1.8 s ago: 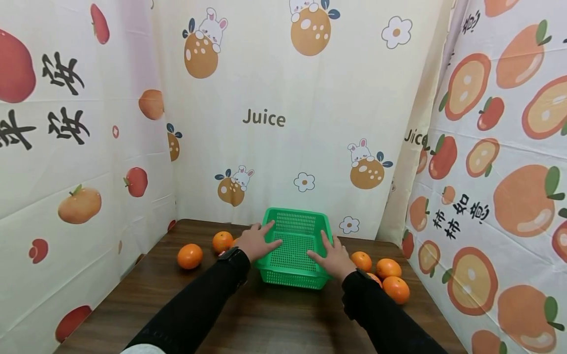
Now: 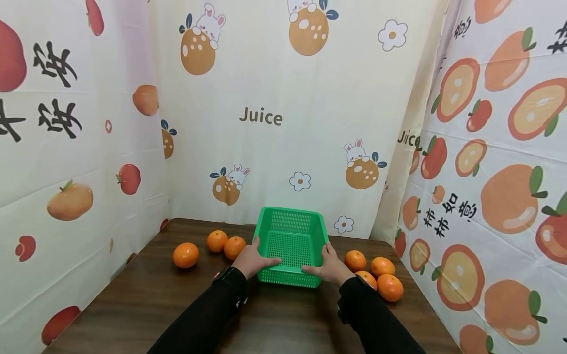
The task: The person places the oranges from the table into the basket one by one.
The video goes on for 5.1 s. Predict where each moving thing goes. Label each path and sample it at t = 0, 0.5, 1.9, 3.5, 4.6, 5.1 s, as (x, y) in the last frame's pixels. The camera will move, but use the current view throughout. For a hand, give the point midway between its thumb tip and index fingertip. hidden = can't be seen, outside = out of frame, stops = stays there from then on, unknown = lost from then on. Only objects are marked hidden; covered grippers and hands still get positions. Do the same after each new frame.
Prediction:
orange: (365, 282) (365, 282) (365, 282) (365, 282) (354, 289) (353, 289)
right hand: (315, 257) (315, 257) (331, 254) unknown

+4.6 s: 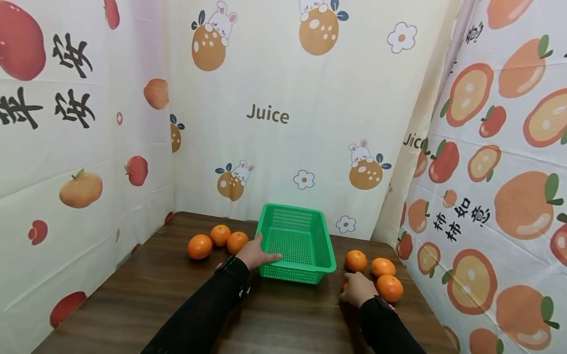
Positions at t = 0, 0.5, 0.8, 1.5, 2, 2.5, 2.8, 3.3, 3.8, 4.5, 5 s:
orange: (355, 287) (354, 287) (353, 287) (352, 287) (353, 287) (354, 288) (353, 288) (353, 288) (352, 287) (351, 279) (354, 274)
right hand: (344, 290) (342, 292) (342, 292) (341, 290) (342, 288) (342, 287) (341, 288) (342, 288) (341, 285) (341, 276) (343, 273)

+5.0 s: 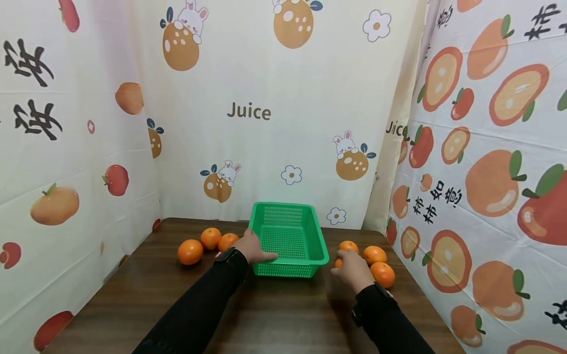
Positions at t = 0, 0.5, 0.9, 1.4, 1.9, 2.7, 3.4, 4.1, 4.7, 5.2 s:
orange: (346, 265) (347, 261) (344, 251) (331, 244) (324, 239) (316, 240) (312, 243) (306, 246) (304, 250) (303, 250)
right hand: (336, 265) (337, 262) (333, 253) (320, 244) (313, 241) (303, 244) (299, 247) (294, 250) stops

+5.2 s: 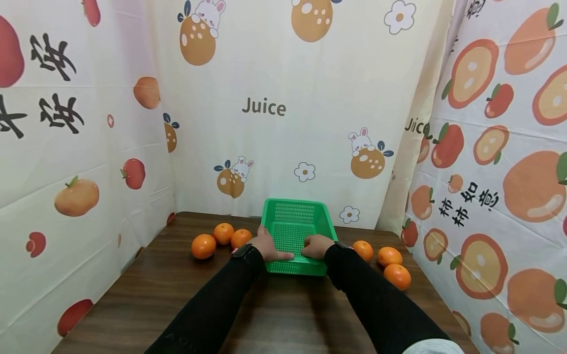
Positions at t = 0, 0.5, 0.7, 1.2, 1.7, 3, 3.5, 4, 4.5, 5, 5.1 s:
right hand: (303, 252) (305, 252) (305, 251) (304, 251) (305, 254) (306, 255) (305, 254) (308, 253) (314, 253) (327, 252) (329, 252)

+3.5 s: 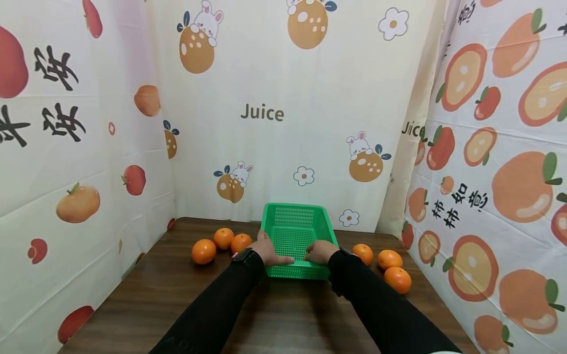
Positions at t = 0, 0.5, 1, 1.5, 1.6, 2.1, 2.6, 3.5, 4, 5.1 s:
right hand: (305, 257) (308, 256) (314, 256) (326, 254) (328, 255) (339, 256) (369, 256) (384, 273) (385, 277) (378, 286)

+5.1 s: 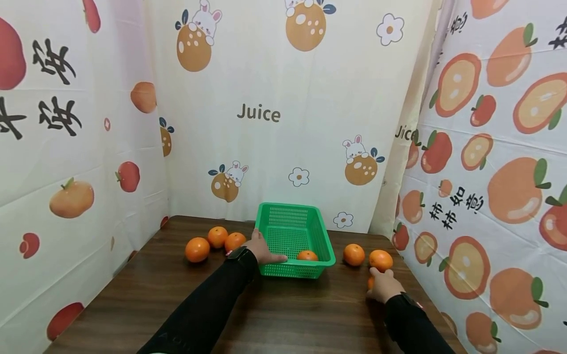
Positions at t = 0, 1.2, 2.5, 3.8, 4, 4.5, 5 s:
orange: (381, 284) (356, 289) (356, 286) (349, 261) (348, 258) (346, 255) (342, 252)
right hand: (371, 285) (344, 292) (347, 287) (341, 260) (341, 258) (337, 254) (333, 251)

